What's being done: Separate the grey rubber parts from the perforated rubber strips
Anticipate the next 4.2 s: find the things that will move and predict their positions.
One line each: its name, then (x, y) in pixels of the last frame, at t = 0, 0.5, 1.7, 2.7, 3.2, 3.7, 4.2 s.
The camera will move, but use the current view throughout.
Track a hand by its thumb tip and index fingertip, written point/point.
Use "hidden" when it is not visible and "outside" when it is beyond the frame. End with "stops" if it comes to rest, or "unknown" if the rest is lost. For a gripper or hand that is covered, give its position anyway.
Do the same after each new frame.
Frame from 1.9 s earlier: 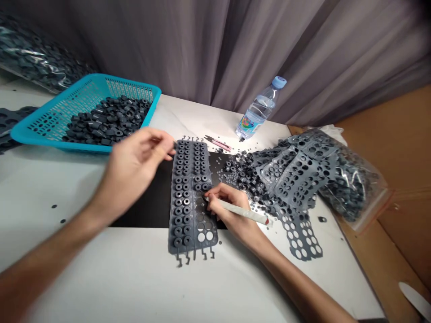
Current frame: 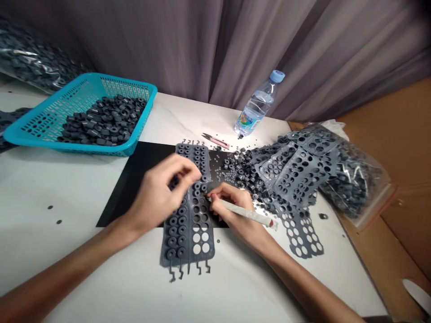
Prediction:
white craft knife: (245, 213) (248, 209) (241, 214) (235, 206) (238, 207) (248, 201) (249, 202)
small grey rubber ring: hidden hidden hidden (200, 190) (149, 125) hidden hidden
left hand: (194, 171)/(195, 175) (99, 126)/(101, 120) (127, 127)/(128, 125) (195, 189)/(201, 190) (150, 130)/(149, 131) (161, 144)/(162, 137) (205, 190)/(209, 190)
right hand: (213, 201)/(212, 204) (213, 193)/(212, 196) (208, 197)/(206, 201) (206, 191)/(207, 193) (209, 193)/(212, 196) (217, 193)/(217, 192) (216, 192)/(217, 192)

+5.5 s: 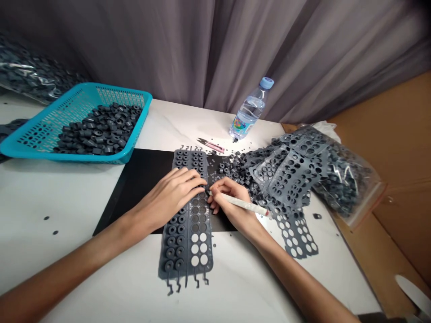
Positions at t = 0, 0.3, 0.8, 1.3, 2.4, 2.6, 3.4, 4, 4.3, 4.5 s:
small grey rubber ring: (206, 188) (203, 178) hidden hidden hidden hidden hidden hidden hidden hidden
small grey rubber ring: hidden hidden hidden (200, 189) (206, 181) (207, 184) hidden hidden hidden hidden
left hand: (203, 187)/(206, 187) (196, 169)/(198, 173) (115, 126)/(113, 118) (196, 191)/(199, 189) (201, 179)/(204, 178) (204, 185)/(206, 183) (115, 131)/(108, 122) (149, 145)/(149, 141) (40, 100)/(48, 100) (64, 111)/(70, 114)

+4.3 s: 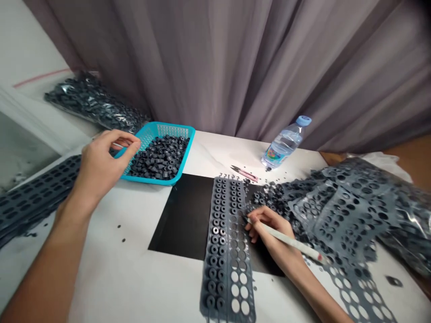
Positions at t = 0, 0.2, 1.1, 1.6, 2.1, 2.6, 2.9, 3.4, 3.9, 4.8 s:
white craft knife: (286, 239) (286, 239) (271, 250) (270, 249) (271, 248) (271, 249) (271, 249) (271, 248) (252, 247) (242, 244)
turquoise plastic basket: (155, 153) (157, 153) (157, 185) (158, 193) stops
left hand: (138, 143)/(139, 141) (147, 149)/(148, 150) (160, 220)/(150, 219) (163, 212)/(166, 207) (168, 191)/(171, 190) (174, 201)/(180, 197) (175, 203)/(179, 195) (173, 203)/(180, 198) (175, 204)/(178, 197) (178, 194)/(180, 199)
right hand: (250, 216)/(252, 221) (250, 214)/(251, 220) (248, 221)/(246, 215) (247, 219)/(247, 212) (247, 219)/(247, 214) (248, 219)/(246, 214) (248, 219)/(246, 214) (247, 220)/(246, 214) (249, 223)/(240, 210) (251, 220)/(243, 216)

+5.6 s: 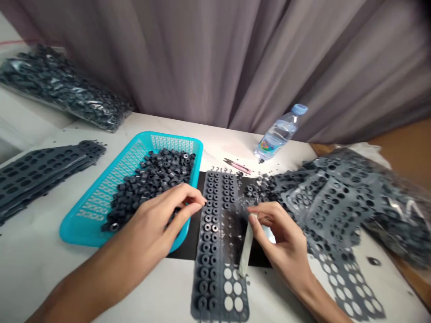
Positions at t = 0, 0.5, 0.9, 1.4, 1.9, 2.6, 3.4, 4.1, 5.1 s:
white craft knife: (247, 244) (297, 264) (259, 235) (295, 251) (277, 221) (273, 226) (281, 225) (287, 224) (276, 222)
turquoise plastic basket: (140, 189) (140, 189) (135, 187) (127, 153) stops
small grey rubber ring: hidden hidden hidden hidden (232, 209) (232, 208) (215, 180) (225, 212) (139, 137)
left hand: (198, 202)/(201, 205) (263, 202)/(272, 194) (184, 212)/(196, 190) (196, 180)/(200, 173) (225, 210)/(233, 205) (229, 208)/(232, 206) (217, 181)/(217, 181) (225, 204)/(230, 208) (141, 145)/(139, 137)
right hand: (254, 220)/(250, 216) (308, 233)/(305, 223) (281, 222)/(272, 208) (261, 214)/(257, 213) (242, 209)/(242, 209) (239, 212)/(238, 213) (246, 208)/(244, 208) (254, 197)/(251, 201) (247, 203)/(246, 207)

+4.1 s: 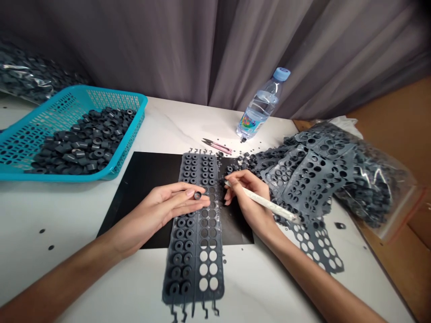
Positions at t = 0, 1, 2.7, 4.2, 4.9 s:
white craft knife: (263, 201) (253, 200) (258, 200) (247, 197) (273, 219)
small grey rubber ring: (197, 195) (74, 110) hidden hidden hidden
small grey rubber ring: hidden hidden hidden (182, 144) (201, 184)
left hand: (196, 187)/(204, 190) (78, 121)/(76, 111) unknown
right hand: (230, 176)/(228, 181) (223, 184)/(223, 187) (228, 181)/(227, 182) (216, 187)/(215, 187) (244, 179)/(240, 179)

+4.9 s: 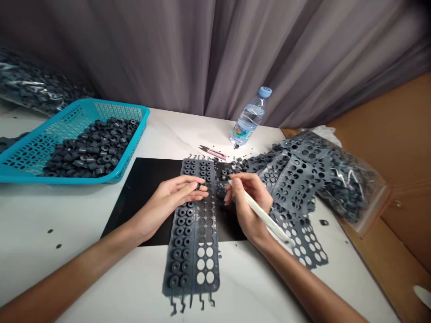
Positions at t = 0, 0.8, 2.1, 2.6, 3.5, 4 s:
white craft knife: (260, 213) (249, 205) (240, 200) (241, 200) (255, 209) (234, 200)
grey perforated rubber strip: (195, 223) (192, 234) (190, 239) stops
small grey rubber ring: hidden hidden (205, 191) (193, 169) hidden hidden
left hand: (200, 181)/(206, 181) (201, 203)/(205, 185) (202, 192)/(206, 193) (190, 170)/(190, 172) (204, 179)/(208, 179) (195, 190)/(198, 191)
right hand: (236, 180)/(232, 180) (218, 191)/(218, 193) (210, 193)/(209, 194) (212, 192)/(210, 193) (223, 187)/(221, 189) (205, 193)/(205, 194)

